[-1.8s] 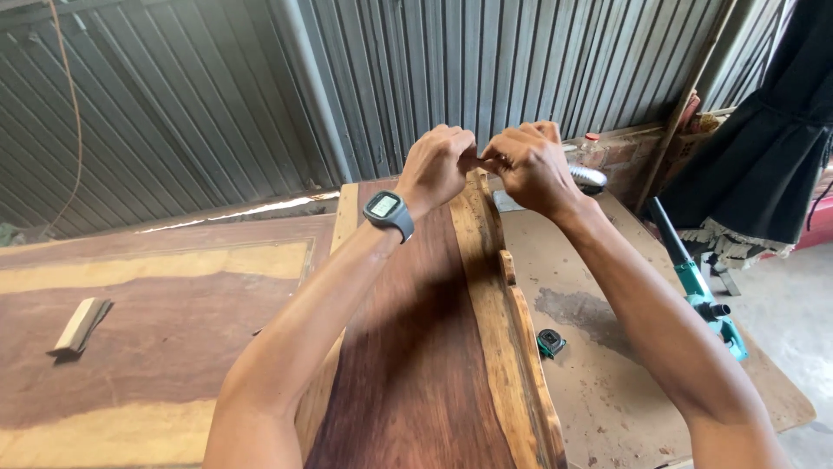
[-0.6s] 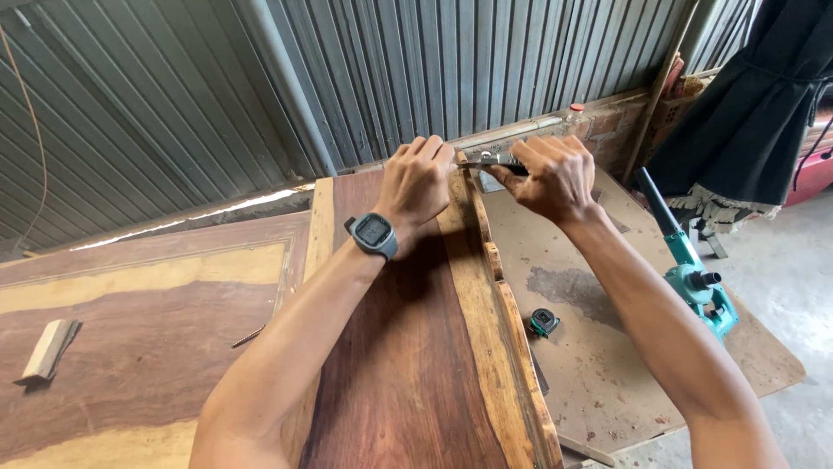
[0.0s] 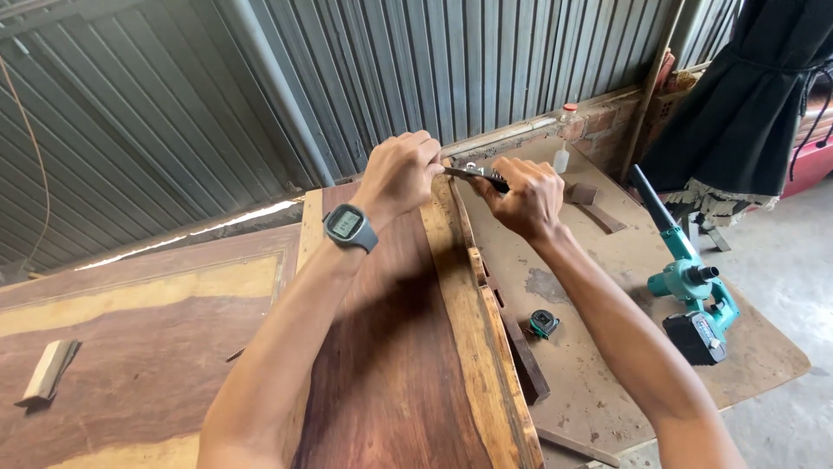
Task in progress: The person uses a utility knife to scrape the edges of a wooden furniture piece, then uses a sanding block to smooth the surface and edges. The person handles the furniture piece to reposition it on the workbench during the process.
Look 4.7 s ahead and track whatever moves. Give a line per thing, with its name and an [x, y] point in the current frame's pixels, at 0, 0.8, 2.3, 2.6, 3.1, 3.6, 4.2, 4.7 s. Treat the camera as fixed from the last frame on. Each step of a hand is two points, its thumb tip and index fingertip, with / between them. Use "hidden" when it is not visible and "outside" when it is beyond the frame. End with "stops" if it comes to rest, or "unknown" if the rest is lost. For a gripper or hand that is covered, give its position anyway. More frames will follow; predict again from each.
utility knife: [483, 177] [500, 206] [484, 225] [481, 225] [487, 259] [492, 262] [503, 283] [513, 300]
left hand: [441, 168]/[426, 173] [453, 188]/[436, 194] [449, 195]/[441, 196] [448, 192]/[442, 199] [451, 232]/[444, 232] [459, 224]/[453, 231] [475, 253]/[465, 261] [477, 268]/[472, 275]
right hand: [472, 181]/[497, 181] [483, 205]/[504, 212] [477, 225]/[479, 220] [474, 229]/[479, 222] [482, 267]/[487, 257] [487, 272]/[493, 259] [495, 291]/[498, 278] [502, 315]/[507, 301]

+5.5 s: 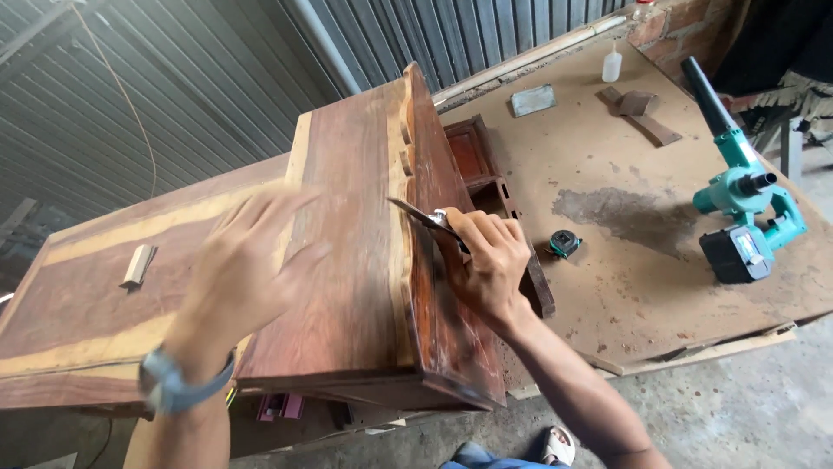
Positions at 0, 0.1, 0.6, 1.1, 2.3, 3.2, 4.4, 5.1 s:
utility knife: [437, 223] [442, 239] [450, 285] [464, 338] [454, 225] [446, 96] [431, 74] [548, 176]
left hand: [327, 256]/[321, 204] [296, 287]/[289, 242] [284, 301]/[278, 275] [284, 293]/[276, 268] [262, 291]/[256, 297] [265, 292]/[264, 300] [261, 296]/[269, 318] [257, 295]/[259, 308]
right hand: [437, 231]/[443, 225] [439, 251]/[447, 237] [444, 296]/[452, 285] [456, 339]/[460, 327] [442, 240]/[443, 231] [439, 106]/[441, 106] [431, 74]/[436, 86] [546, 181]/[549, 199]

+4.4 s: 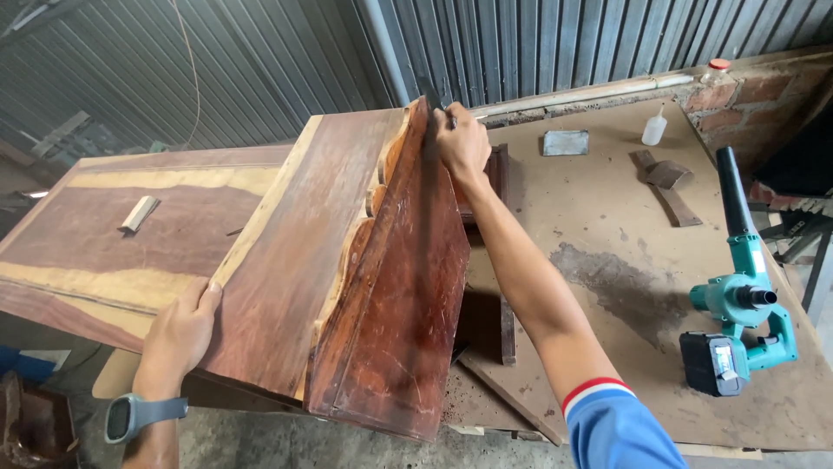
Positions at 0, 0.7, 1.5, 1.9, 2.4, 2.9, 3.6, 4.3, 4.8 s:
utility knife: [441, 113] [540, 235] [602, 333] [611, 361] [591, 373] [616, 321] [613, 320] [623, 327] [630, 333]
left hand: [214, 287]/[220, 306] [216, 282]/[219, 292] [207, 281]/[216, 289] [212, 275]/[214, 287] [216, 279]/[214, 290] [209, 287]/[208, 290] outside outside outside
right hand: [441, 113]/[445, 124] [536, 240]/[534, 258] [590, 342]/[614, 344] [601, 347]/[606, 358] [592, 352]/[589, 361] [608, 312]/[622, 303] [612, 325]/[621, 302] unknown

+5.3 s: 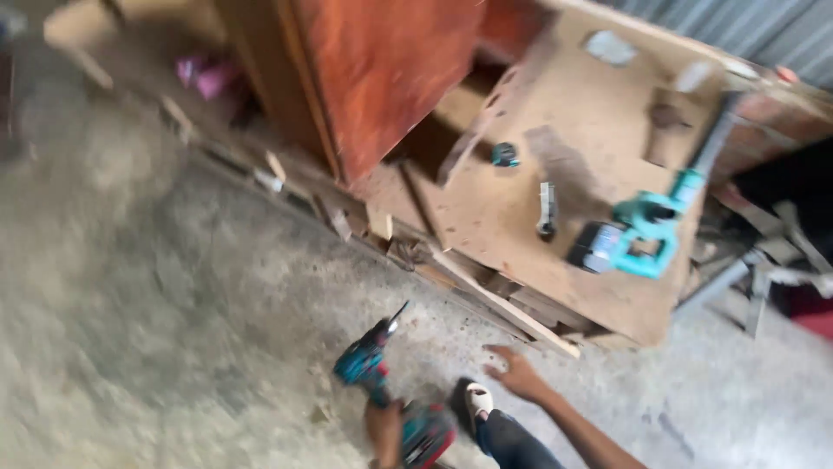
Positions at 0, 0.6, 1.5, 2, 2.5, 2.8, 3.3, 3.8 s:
teal cordless drill: [381, 388] [566, 202] [576, 139] [574, 148] stops
folded piece of sandpaper: [668, 116] [668, 116] [668, 116] [662, 119] [556, 45] outside outside outside
left hand: [403, 395]/[392, 398] [447, 141]/[442, 80] outside unknown
right hand: [484, 358]/[486, 338] [543, 185]/[553, 184] [546, 141]/[576, 123] [654, 95]/[681, 112] [568, 66]/[562, 57] outside outside outside

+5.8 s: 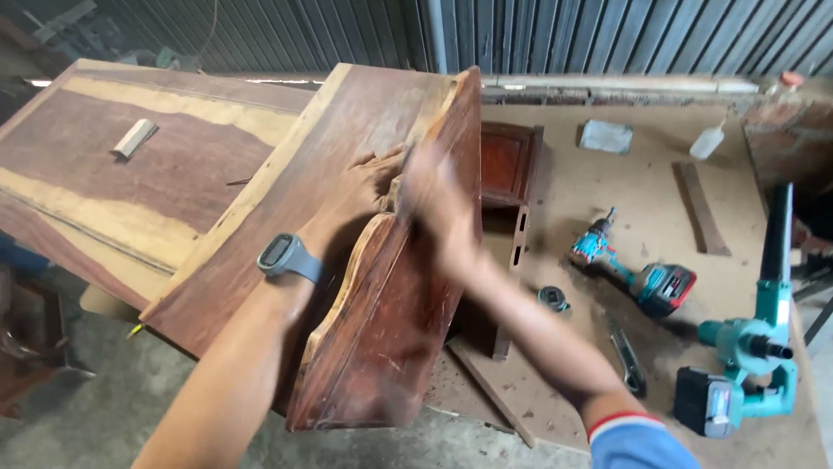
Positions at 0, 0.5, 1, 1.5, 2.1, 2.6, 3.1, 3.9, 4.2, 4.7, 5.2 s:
folded piece of sandpaper: [409, 176] [463, 98] [450, 105] [469, 239] [477, 199] [475, 194] [481, 202] [476, 131] [474, 114] [472, 108] [456, 93]
left hand: [413, 203]/[416, 157] [398, 211]/[410, 154] [397, 209]/[400, 169] [384, 203]/[382, 175] [376, 211]/[376, 185] [378, 205]/[382, 176] [379, 205]/[384, 179] [377, 208]/[385, 186] [383, 201]/[393, 162] [389, 201]/[394, 168] [380, 207]/[400, 169]
right hand: [459, 214]/[418, 157] [466, 123]/[444, 96] [439, 129]/[433, 98] [464, 249]/[472, 215] [466, 215]/[478, 187] [464, 203]/[475, 188] [470, 216]/[481, 195] [474, 165]/[477, 130] [465, 150]/[475, 121] [464, 144]/[472, 111] [459, 148]/[461, 98]

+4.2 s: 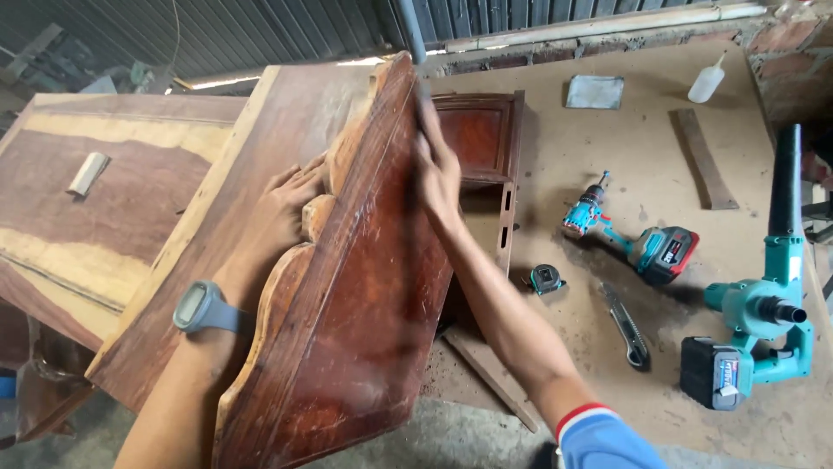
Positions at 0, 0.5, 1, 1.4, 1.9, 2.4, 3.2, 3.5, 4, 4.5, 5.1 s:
folded piece of sandpaper: [423, 99] [415, 95] [380, 87] [344, 148] [335, 179] [394, 35] [374, 52] [340, 60] [337, 87] [335, 98] [323, 137]
left hand: [333, 214]/[337, 169] [343, 211]/[343, 174] [338, 216]/[351, 173] [344, 207]/[358, 154] [352, 204]/[360, 151] [353, 205]/[364, 143] [357, 182]/[363, 135] [351, 188]/[359, 134] [291, 177]/[314, 138] [248, 171]/[259, 178] [239, 170]/[250, 171]
right hand: [420, 140]/[426, 106] [413, 137]/[416, 99] [400, 147]/[385, 93] [379, 198]/[356, 153] [359, 177]/[341, 137] [407, 103]/[393, 55] [390, 110]/[381, 55] [380, 105]/[344, 77] [384, 130]/[342, 87] [391, 141]/[332, 95] [368, 205]/[322, 176]

